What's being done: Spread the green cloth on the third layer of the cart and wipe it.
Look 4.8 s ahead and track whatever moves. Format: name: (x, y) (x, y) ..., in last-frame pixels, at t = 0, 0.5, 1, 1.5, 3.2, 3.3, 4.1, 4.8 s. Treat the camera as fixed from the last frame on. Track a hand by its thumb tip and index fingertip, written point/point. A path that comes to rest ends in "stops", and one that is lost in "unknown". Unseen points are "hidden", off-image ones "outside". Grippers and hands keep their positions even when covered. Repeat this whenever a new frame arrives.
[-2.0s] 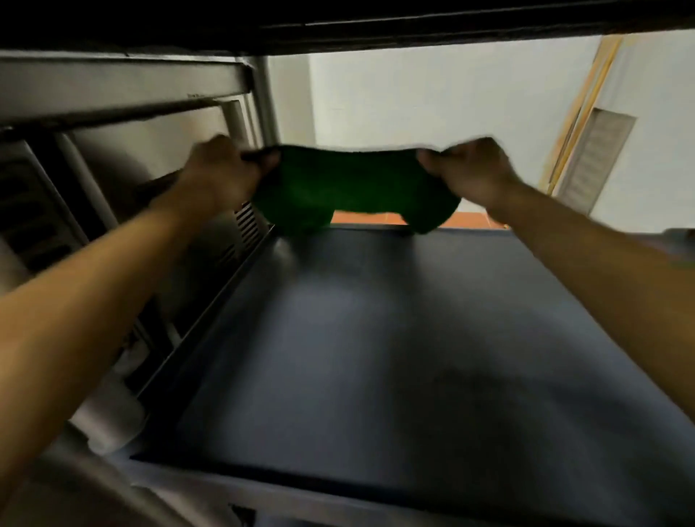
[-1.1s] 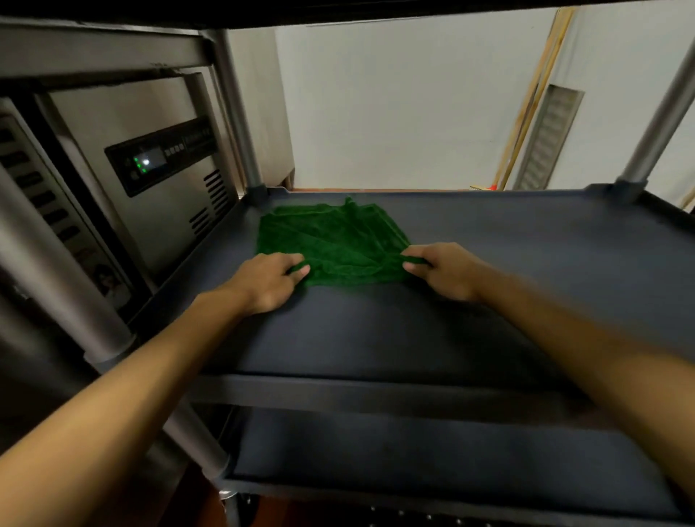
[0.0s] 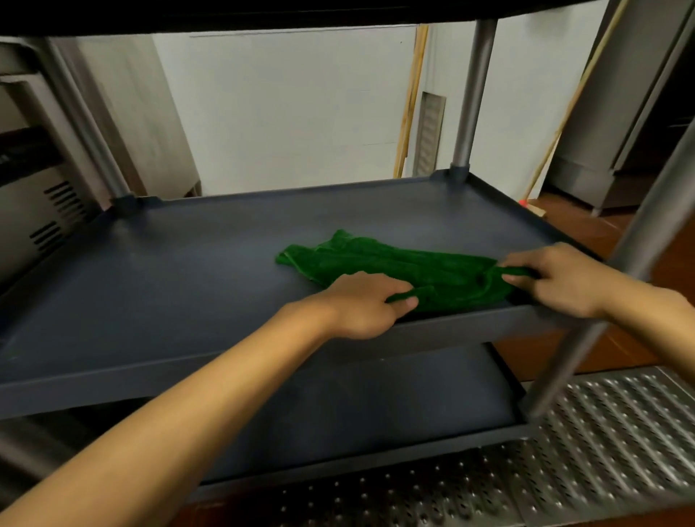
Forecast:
green cloth: (404, 272) (423, 276) (304, 294) (135, 341) (209, 465) (217, 464) (220, 352) (218, 385)
left hand: (417, 296)/(416, 291) (428, 308)/(412, 326) (235, 325)/(222, 345) (11, 325)/(19, 350) (162, 456)/(171, 439) (165, 475)/(184, 458) (180, 386)/(184, 372) (173, 428)/(173, 427)
right hand: (506, 278)/(492, 271) (502, 296)/(484, 283) (333, 308)/(324, 305) (207, 279)/(204, 293) (238, 429)/(234, 419) unknown

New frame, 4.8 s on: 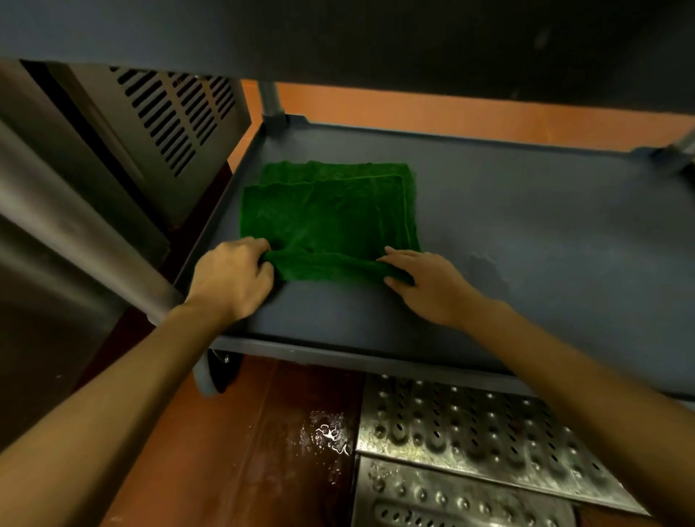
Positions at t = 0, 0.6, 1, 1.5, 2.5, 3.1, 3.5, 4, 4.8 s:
green cloth: (330, 221) (338, 263) (392, 260) (481, 267) (630, 271) outside outside outside (545, 298)
left hand: (265, 260)/(264, 259) (311, 310)/(302, 305) (393, 311)/(380, 284) (482, 300)/(465, 270) (621, 276)/(617, 257) outside outside (681, 349)/(680, 329) (362, 282)/(359, 253)
right hand: (386, 279)/(377, 256) (429, 333)/(401, 304) (506, 332)/(468, 303) (591, 362)/(558, 324) (628, 364)/(601, 368) (639, 373)/(608, 362) (618, 375)/(597, 356) (601, 361)/(585, 363) (544, 298)/(583, 271)

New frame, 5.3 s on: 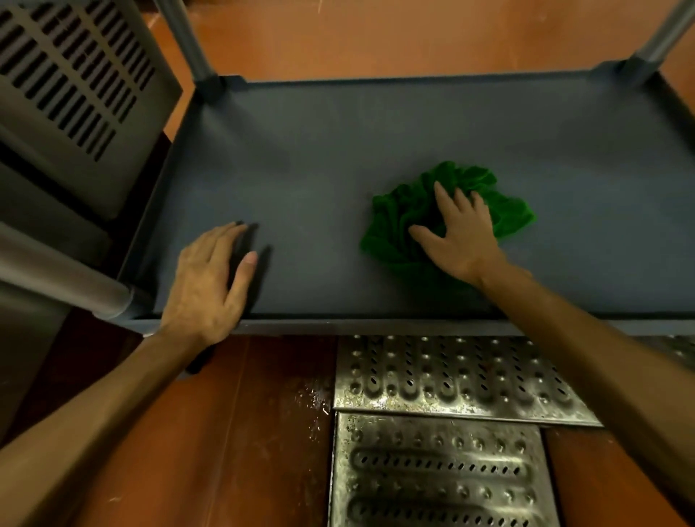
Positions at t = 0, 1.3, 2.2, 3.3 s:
green cloth: (440, 219) (307, 256) (598, 238) (345, 184)
left hand: (251, 254)/(244, 228) (247, 255)/(239, 227) (249, 257)/(238, 230) (254, 255)/(233, 205)
right hand: (414, 224)/(439, 181) (309, 280)/(286, 234) (639, 264)/(616, 222) (331, 193)/(332, 166)

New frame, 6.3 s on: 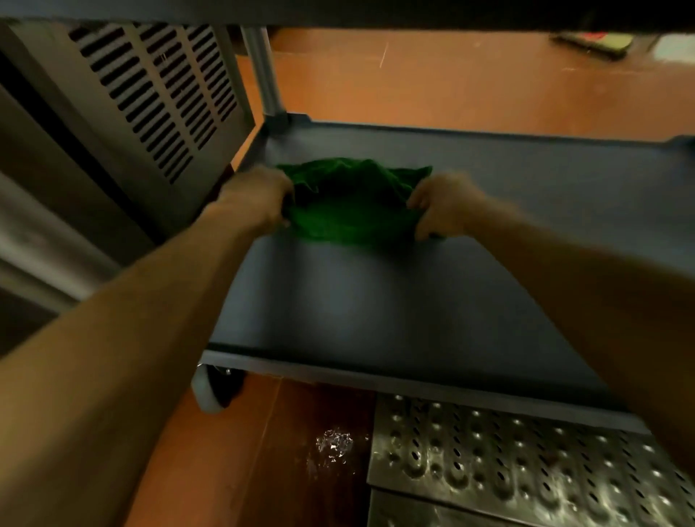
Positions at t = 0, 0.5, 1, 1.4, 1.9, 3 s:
green cloth: (353, 202) (346, 188) (355, 154) (359, 175) (360, 204) (351, 322)
left hand: (281, 216)/(290, 205) (257, 179)/(278, 170) (279, 171)/(289, 166) (270, 226)/(285, 213) (308, 243)/(305, 250) (233, 425)/(236, 397)
right hand: (415, 230)/(411, 204) (419, 195)/(419, 200) (430, 174)/(426, 159) (434, 209)/(423, 191) (406, 230)/(405, 205) (443, 428)/(439, 408)

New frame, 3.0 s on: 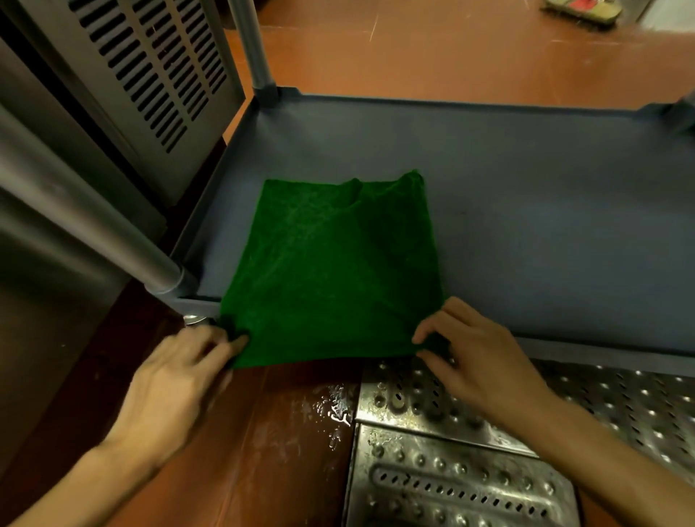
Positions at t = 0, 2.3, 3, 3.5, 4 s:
green cloth: (337, 272) (463, 149) (461, 184) (465, 222) (471, 252)
left hand: (234, 357)/(236, 340) (392, 169)/(397, 162) (364, 244)/(369, 237) (357, 292)/(363, 283) (370, 314)/(357, 329)
right hand: (417, 360)/(413, 342) (539, 175)/(533, 169) (554, 252)/(543, 246) (562, 306)/(549, 301) (572, 323)/(567, 340)

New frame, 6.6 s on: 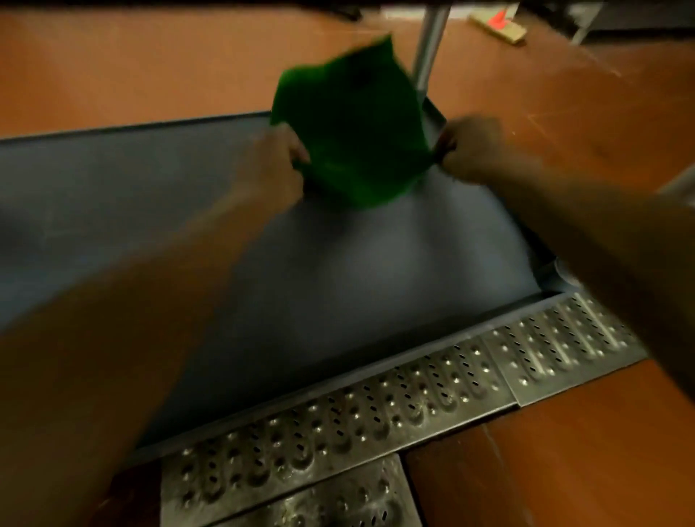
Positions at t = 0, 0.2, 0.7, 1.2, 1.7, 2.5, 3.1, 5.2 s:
green cloth: (353, 128) (352, 164) (360, 191) (373, 222) (379, 247) (379, 271) (388, 344) (416, 165)
left hand: (293, 180)/(297, 156) (320, 221)/(304, 215) (306, 249)/(290, 262) (310, 276)/(291, 288) (315, 333)/(297, 301) (299, 325)/(288, 347) (338, 452)/(289, 436) (370, 207)/(366, 190)
right hand: (446, 167)/(436, 164) (445, 208)/(432, 203) (469, 238)/(453, 227) (483, 289)/(462, 280) (493, 306)/(481, 302) (508, 298)/(499, 302) (486, 414)/(480, 436) (504, 189)/(489, 183)

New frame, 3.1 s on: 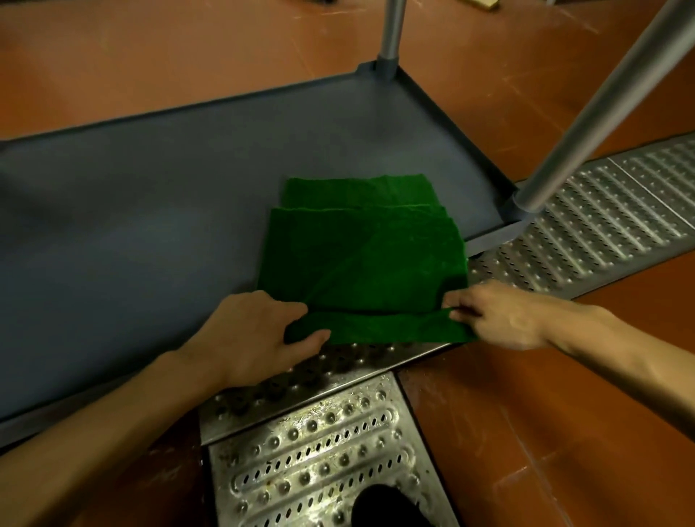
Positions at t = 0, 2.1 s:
green cloth: (366, 261) (385, 121)
left hand: (328, 329)/(293, 335) (348, 160)/(344, 147)
right hand: (452, 315)/(446, 329) (465, 136)/(453, 134)

